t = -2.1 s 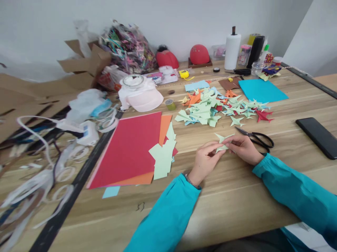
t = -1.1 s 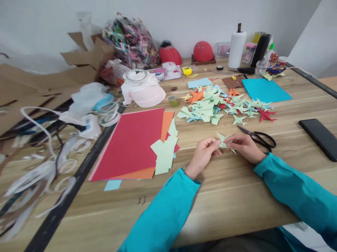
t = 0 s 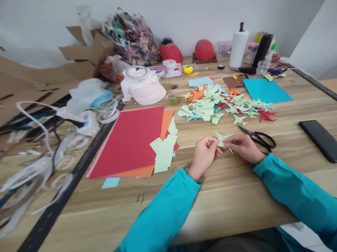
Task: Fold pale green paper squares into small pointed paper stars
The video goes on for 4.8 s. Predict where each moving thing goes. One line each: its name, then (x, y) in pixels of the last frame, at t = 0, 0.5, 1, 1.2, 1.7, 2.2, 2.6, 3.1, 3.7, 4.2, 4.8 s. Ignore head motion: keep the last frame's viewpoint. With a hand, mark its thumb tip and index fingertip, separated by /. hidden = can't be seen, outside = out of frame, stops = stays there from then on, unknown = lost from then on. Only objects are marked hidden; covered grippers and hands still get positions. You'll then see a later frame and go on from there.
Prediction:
left hand: (222, 139)/(219, 143) (225, 143)/(222, 144) (225, 143)/(221, 145) (225, 142)/(221, 145) (224, 142)/(219, 145) (224, 141)/(219, 144) (222, 141)/(218, 144) (226, 143)/(217, 138) (227, 146)/(219, 139) (226, 146)/(220, 136) (227, 146)/(221, 137)

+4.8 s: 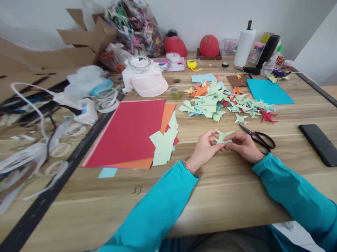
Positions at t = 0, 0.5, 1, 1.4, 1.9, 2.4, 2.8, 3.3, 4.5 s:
left hand: (228, 144)/(222, 135) (228, 145)/(222, 134) (226, 144)/(222, 135) (223, 139)/(220, 132) (223, 139)/(219, 139) (225, 141)/(223, 140) (227, 146)/(224, 143) (227, 145)/(228, 144) (227, 145)/(228, 146)

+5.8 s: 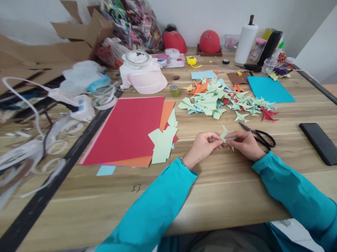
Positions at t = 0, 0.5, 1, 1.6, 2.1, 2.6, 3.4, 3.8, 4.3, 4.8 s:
left hand: (225, 141)/(223, 142) (223, 141)/(221, 141) (224, 140)/(221, 141) (224, 140)/(221, 140) (225, 139)/(220, 135) (226, 139)/(221, 132) (226, 142)/(223, 133) (225, 141)/(221, 131) stops

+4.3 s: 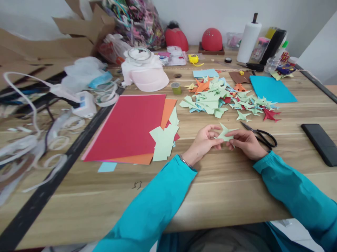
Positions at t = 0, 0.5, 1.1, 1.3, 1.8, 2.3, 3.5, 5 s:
pale green paper star: (224, 134) (224, 134) (224, 137) (225, 137) (227, 133) (228, 131) (228, 142) (229, 135)
left hand: (226, 140)/(222, 130) (226, 139)/(221, 129) (230, 145)/(226, 136) (230, 145)/(228, 136) (225, 139)/(225, 127) (226, 139)/(225, 128) (227, 144)/(225, 128) (226, 140)/(231, 133)
right hand: (230, 142)/(226, 136) (230, 141)/(225, 136) (227, 145)/(224, 142) (228, 144)/(225, 140) (232, 139)/(232, 140) (232, 138)/(231, 137) (232, 135)/(230, 127) (234, 135)/(233, 132)

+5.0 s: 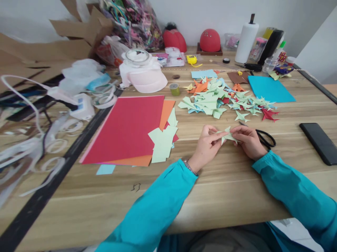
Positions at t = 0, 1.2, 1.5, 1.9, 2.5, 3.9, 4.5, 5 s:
left hand: (225, 140)/(229, 134) (228, 145)/(232, 142) (229, 144)/(231, 142) (228, 142)/(227, 139) (227, 141)/(227, 140) (221, 135)/(223, 131) (224, 137)/(223, 135) (226, 139)/(226, 136)
right hand: (232, 135)/(231, 132) (230, 139)/(229, 137) (230, 139)/(228, 137) (230, 139)/(228, 137) (228, 139)/(227, 136) (226, 140)/(225, 138) (227, 139)/(228, 139) (228, 137)/(232, 138)

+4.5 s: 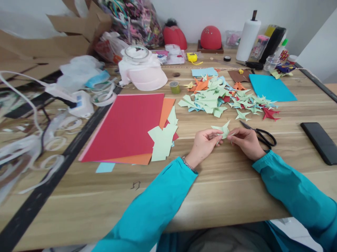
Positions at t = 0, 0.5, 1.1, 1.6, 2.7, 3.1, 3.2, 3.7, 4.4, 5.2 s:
right hand: (228, 138)/(229, 138) (229, 136)/(233, 137) (229, 135)/(233, 137) (229, 136)/(232, 135) (229, 134)/(232, 135) (228, 135)/(232, 135) (228, 135)/(232, 136) (227, 136)/(231, 136) (226, 140)/(229, 149) (227, 141)/(228, 147)

